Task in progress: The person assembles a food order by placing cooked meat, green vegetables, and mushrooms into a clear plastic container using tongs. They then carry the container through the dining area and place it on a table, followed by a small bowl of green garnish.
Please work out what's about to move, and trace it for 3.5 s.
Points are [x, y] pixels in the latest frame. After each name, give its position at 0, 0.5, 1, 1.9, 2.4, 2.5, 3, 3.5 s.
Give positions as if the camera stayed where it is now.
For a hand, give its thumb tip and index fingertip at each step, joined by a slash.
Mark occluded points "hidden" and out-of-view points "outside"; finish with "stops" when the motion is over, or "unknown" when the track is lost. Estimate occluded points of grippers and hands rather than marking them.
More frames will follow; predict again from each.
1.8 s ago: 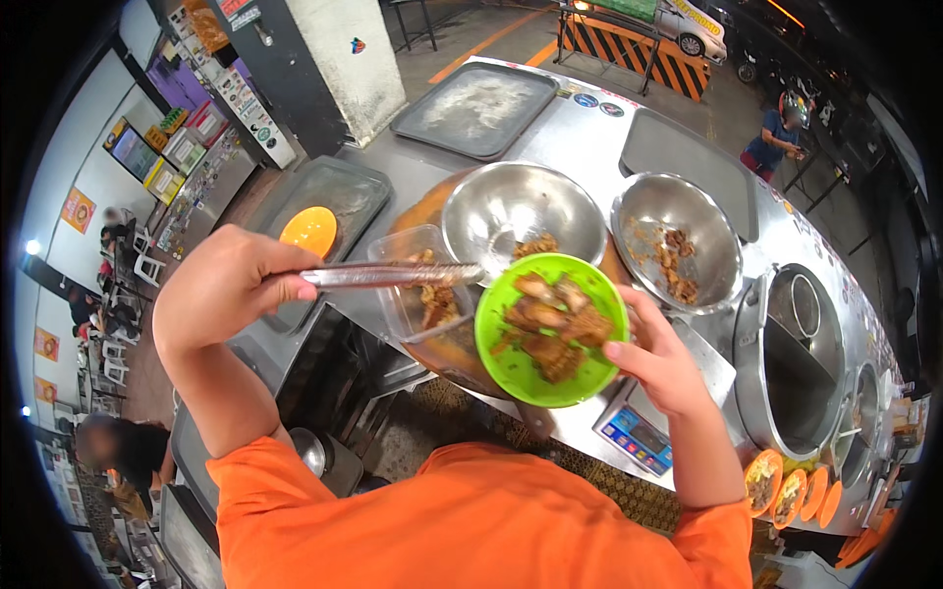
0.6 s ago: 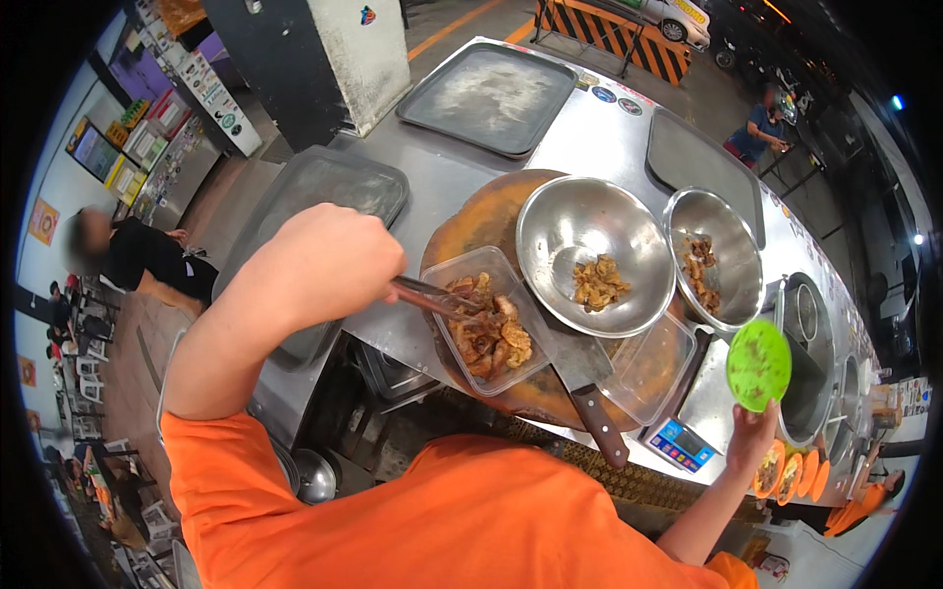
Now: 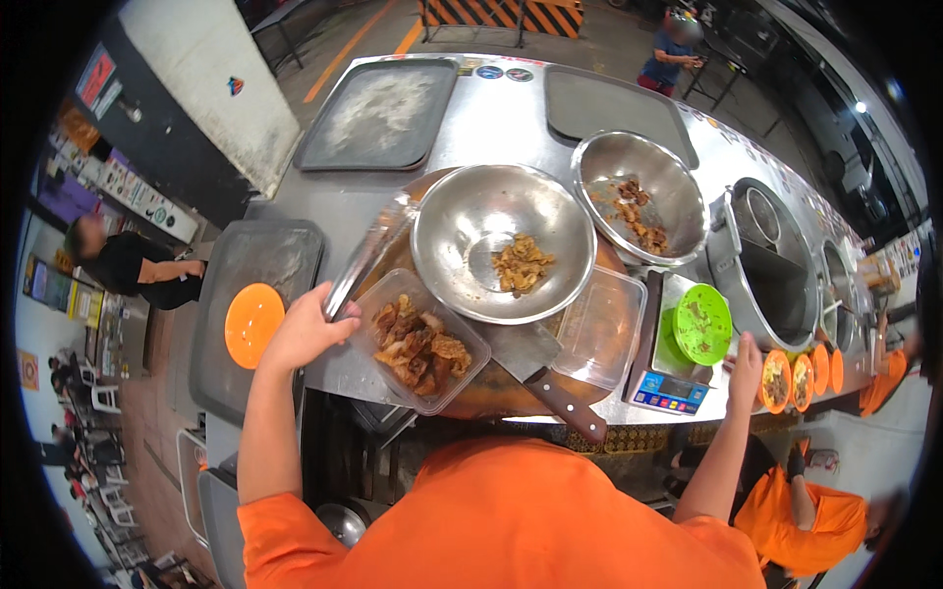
metal tongs: [368, 253] [244, 226] [708, 196] [768, 286] [709, 455] [698, 475] [654, 538] [716, 516]
clear plastic container: [418, 342] [362, 359] [647, 392] [715, 502] [677, 578] [675, 588] outside outside
cooked meat pieces: [418, 348] [371, 361] [660, 399] [719, 506] [676, 579] outside outside outside
left hand: [354, 321]/[349, 310] [275, 299]/[278, 288] [638, 287]/[631, 262] [754, 281]/[757, 249] [673, 505]/[674, 502] [660, 516]/[659, 517] [646, 537]/[643, 531] [704, 523]/[702, 515]
right hand: [746, 335]/[741, 334] [620, 386]/[603, 365] [668, 453]/[647, 361] [734, 536]/[727, 495] outside/[688, 581] outside outside outside

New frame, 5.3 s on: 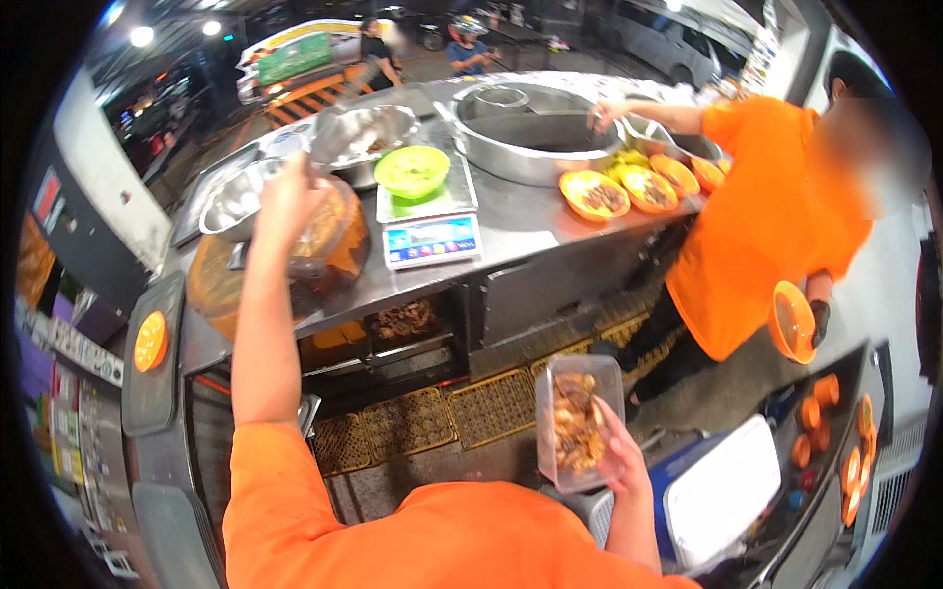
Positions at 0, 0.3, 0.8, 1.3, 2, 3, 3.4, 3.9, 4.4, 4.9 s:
metal tongs: [327, 135] [249, 228] [483, 328] [539, 400] [596, 368] [605, 381] [586, 424] [574, 447] [687, 409] [456, 129]
clear plastic container: [578, 421] [554, 412] [572, 409] [659, 425] [728, 433] [756, 427] [703, 496] [638, 548] [639, 501] [655, 487]
clear plastic lid: [314, 221] [386, 296] [605, 368] [687, 407] hidden hidden hidden [640, 584] [676, 507] [697, 469]
cooked meat pieces: [576, 423] [550, 411] [569, 411] [658, 429] [727, 434] [756, 429] [704, 499] [638, 549] [635, 503] [652, 489]
left hand: [320, 177]/[310, 162] [337, 287]/[311, 278] [521, 382]/[509, 374] [524, 417]/[507, 416] [593, 370]/[569, 370] [596, 382]/[578, 382] [581, 426]/[572, 426] [565, 441]/[557, 436] [658, 428]/[663, 413] [467, 189]/[421, 139]
right hand: [616, 442]/[598, 402] [597, 436]/[573, 387] [613, 426]/[585, 392] [676, 440]/[669, 421] [744, 449]/[735, 437] [765, 448]/[763, 437] [700, 522]/[708, 508] [628, 569]/[633, 567] [643, 529]/[652, 511] [669, 508]/[671, 479]

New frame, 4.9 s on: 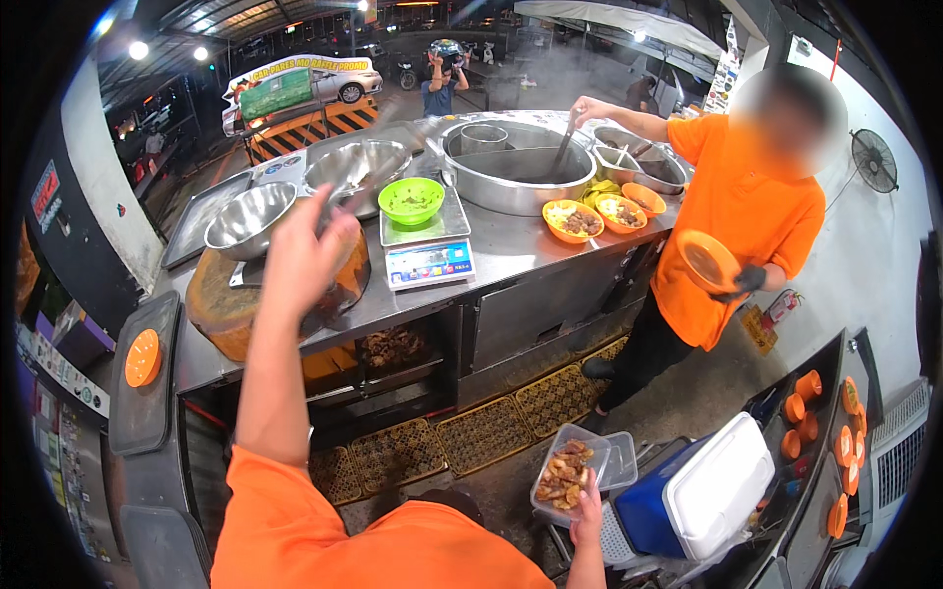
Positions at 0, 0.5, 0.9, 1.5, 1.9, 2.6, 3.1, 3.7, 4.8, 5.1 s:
clear plastic container: [569, 474] [501, 426] [521, 461] [551, 558] outside [524, 588] [522, 586] [521, 585] [525, 586] outside
clear plastic lid: [614, 461] [545, 413] [566, 463] [576, 574] outside outside outside outside outside outside
metal tongs: hidden hidden hidden hidden hidden hidden [657, 556] hidden [677, 559] [669, 558]
cooked meat pieces: [566, 476] [499, 428] [521, 463] [551, 560] [490, 588] [526, 588] [523, 585] [523, 584] [526, 585] outside
left hand: [350, 221]/[329, 191] [331, 182]/[328, 173] [388, 140]/[378, 141] [639, 576]/[642, 566] [617, 583]/[615, 582] [664, 556]/[659, 544] [661, 540]/[657, 560] [681, 553]/[675, 546] [681, 553]/[675, 546] [676, 545]/[670, 540]
right hand: [580, 494]/[588, 469] [517, 444]/[526, 431] [528, 480]/[543, 467] [544, 572]/[558, 562] outside outside outside outside outside outside

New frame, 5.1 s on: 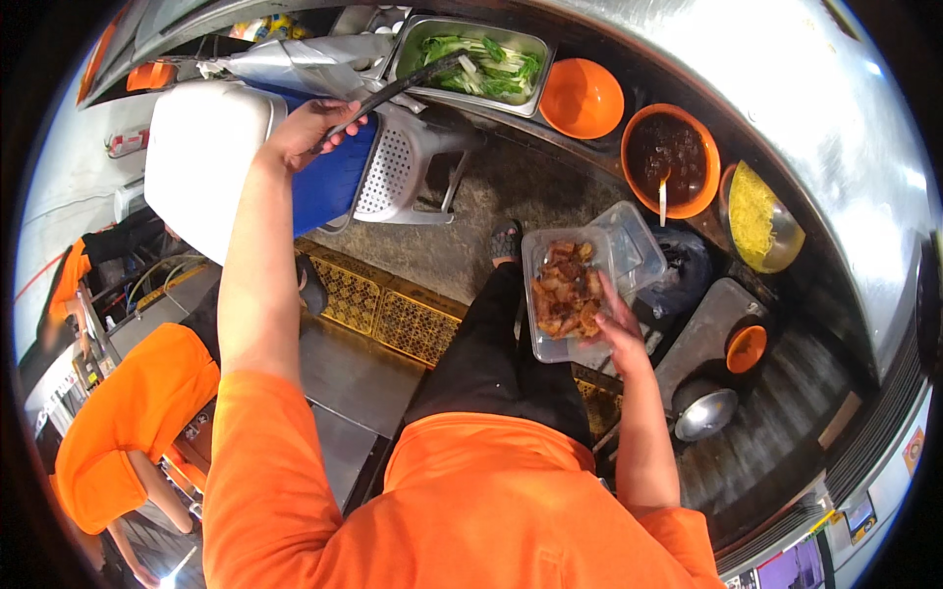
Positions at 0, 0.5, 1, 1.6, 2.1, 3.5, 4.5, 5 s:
clear plastic container: [570, 293] [545, 194] [540, 180] [565, 195] [599, 206] [621, 279] [645, 239] [644, 270]
clear plastic lid: [626, 249] [610, 163] [618, 143] [647, 163] [677, 193] [690, 270] [709, 244] [706, 275]
metal tongs: [392, 91] [385, 103] [464, 197] [508, 190] [482, 64] hidden [593, 79] [598, 92]
cooked meat pieces: [569, 292] [543, 197] [528, 185] [554, 191] [589, 198] [615, 266] [642, 221] [639, 256]
leafy bok choy: [469, 68] [485, 98] [549, 169] [596, 197] [612, 216] [632, 286] [657, 247] [656, 278]
green bean pieces: hidden hidden hidden hidden hidden hidden [636, 241] [637, 271]
left hand: [358, 106]/[360, 122] [293, 130]/[297, 151] [396, 193]/[383, 179] [448, 194]/[424, 178] [439, 76]/[411, 90] outside/[517, 3] [556, 72]/[529, 66] [541, 9]/outside
right hand: [599, 315]/[601, 275] [584, 211]/[580, 185] [585, 197]/[578, 168] [611, 217]/[600, 187] [638, 234]/[630, 205] [645, 310]/[649, 280] [666, 274]/[669, 244] [665, 304]/[667, 275]

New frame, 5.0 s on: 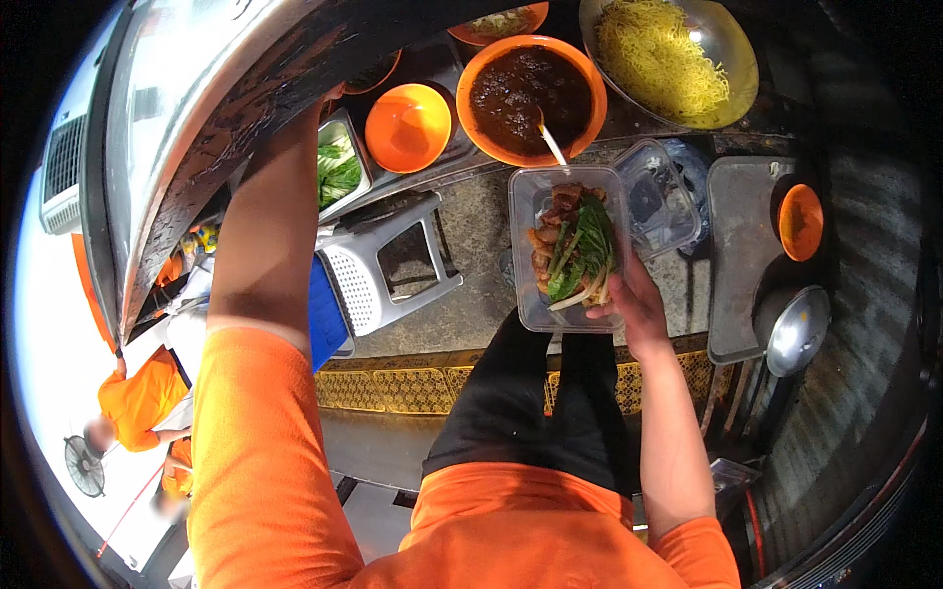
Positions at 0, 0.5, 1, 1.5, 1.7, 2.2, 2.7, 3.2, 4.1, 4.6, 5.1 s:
clear plastic container: [570, 249] [566, 253] [528, 222] [500, 230] [501, 227] [512, 236] [501, 247] [455, 233] [412, 235] [454, 213] [406, 239]
clear plastic lid: [653, 197] [651, 201] [618, 166] [589, 157] [584, 157] [596, 177] [569, 183] [521, 158] [476, 146] [471, 134] [397, 161]
metal tongs: [338, 154] [349, 160] [360, 167] [404, 281] [353, 223] hidden hidden hidden [304, 350] [285, 358] [274, 397]
cooked meat pieces: [553, 239] [549, 239] [512, 208] [479, 214] [480, 215] [491, 225] [480, 235] [433, 226] [386, 229] [431, 205] [379, 226]
leafy bok choy: [591, 247] [587, 252] [553, 221] [527, 223] [523, 222] [536, 228] [522, 238] [475, 221] [429, 214] [462, 187] [405, 214]
green bean pieces: [561, 256] [557, 257] [518, 228] [493, 243] [488, 241] [502, 252] [490, 259] [447, 245] [402, 251] [453, 218] [399, 246]
green okra pod: hidden hidden [440, 140] [489, 239] [502, 233] [515, 242] [502, 253] [456, 234] [411, 237] stops
round vegetable slices: hidden hidden hidden hidden hidden hidden hidden hidden [367, 309] [295, 358] [269, 386]
left hand: [336, 82]/[330, 75] [326, 85]/[322, 79] [285, 209]/[293, 219] [337, 327]/[328, 304] [285, 278]/[286, 271] [252, 154]/[255, 167] [242, 148]/[246, 162] [215, 201]/[225, 213] [254, 380]/[261, 377] [277, 368]/[273, 372] [279, 421]/[276, 420]
right hand: [611, 275]/[615, 229] [606, 281]/[609, 235] [573, 252]/[580, 202] [545, 250]/[552, 200] [543, 246]/[548, 200] [552, 256]/[561, 212] [538, 265]/[548, 222] [491, 243]/[500, 204] [451, 247]/[457, 200] [493, 214]/[489, 181] [424, 240]/[428, 192]

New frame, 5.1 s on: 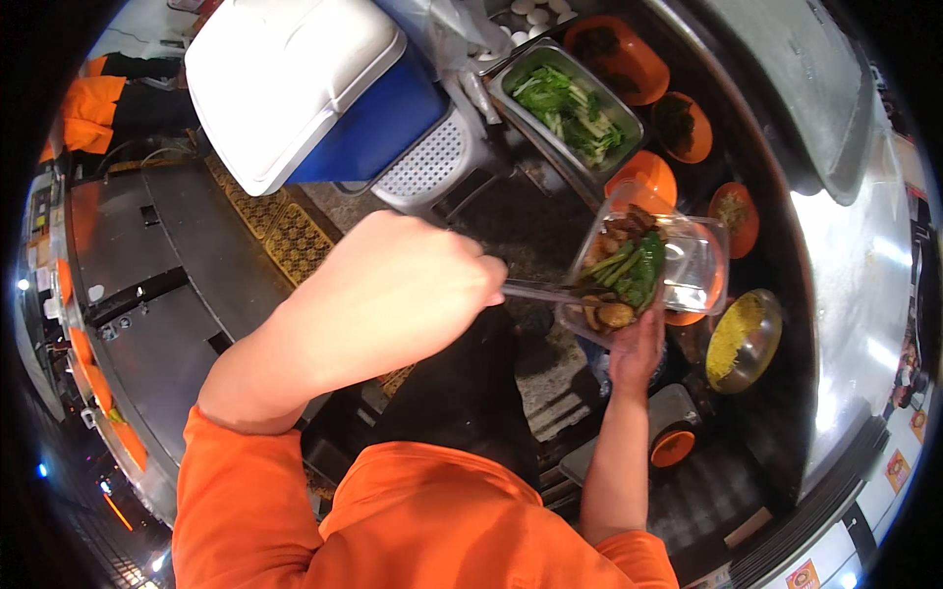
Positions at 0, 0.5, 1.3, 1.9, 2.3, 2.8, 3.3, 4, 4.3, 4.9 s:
metal tongs: hidden hidden hidden hidden [227, 581] [227, 581] [254, 583] [286, 584] [201, 551] [62, 436]
clear plastic container: [619, 272] [625, 261] [581, 295] [248, 365] [112, 326] [53, 300] [46, 290] [53, 385] [48, 365] [45, 282]
clear plastic lid: [688, 265] [694, 247] [669, 275] [241, 288] [87, 276] [37, 266] hidden hidden hidden hidden
metal tongs: [545, 293] [538, 94] [480, 106] hidden hidden hidden hidden hidden hidden hidden
cooked meat pieces: [614, 240] [624, 226] [567, 263] [233, 363] [110, 328] [55, 307] [49, 301] [55, 394] [50, 374] [46, 293]
leafy bok choy: [642, 269] [648, 254] [606, 291] [249, 349] [107, 315] [49, 291] [42, 285] [48, 376] [43, 356] [43, 274]
green bean pieces: [607, 265] [614, 254] [560, 300] [248, 378] [117, 336] [57, 308] [55, 348] [58, 395] [52, 374] [47, 292]
green okra pod: [619, 269] [626, 258] [576, 304] [252, 371] [114, 329] [54, 301] [52, 341] [54, 387] [49, 367] [46, 284]
round vegetable slices: [609, 314] [619, 296] [574, 347] [285, 404] [129, 351] [58, 307] [47, 287] [54, 383] [50, 362] [46, 278]
left hand: [485, 298]/[463, 283] [504, 120]/[482, 115] [526, 138]/[516, 121] [286, 383]/[285, 378] [216, 340]/[227, 333] [58, 401]/[62, 393] [79, 466]/[82, 467] outside outside [58, 453]/[63, 457]
right hand: [656, 312]/[654, 274] [660, 292]/[661, 259] [617, 341]/[618, 289] [265, 384]/[265, 322] [104, 337]/[115, 294] [42, 294]/[51, 274] unknown

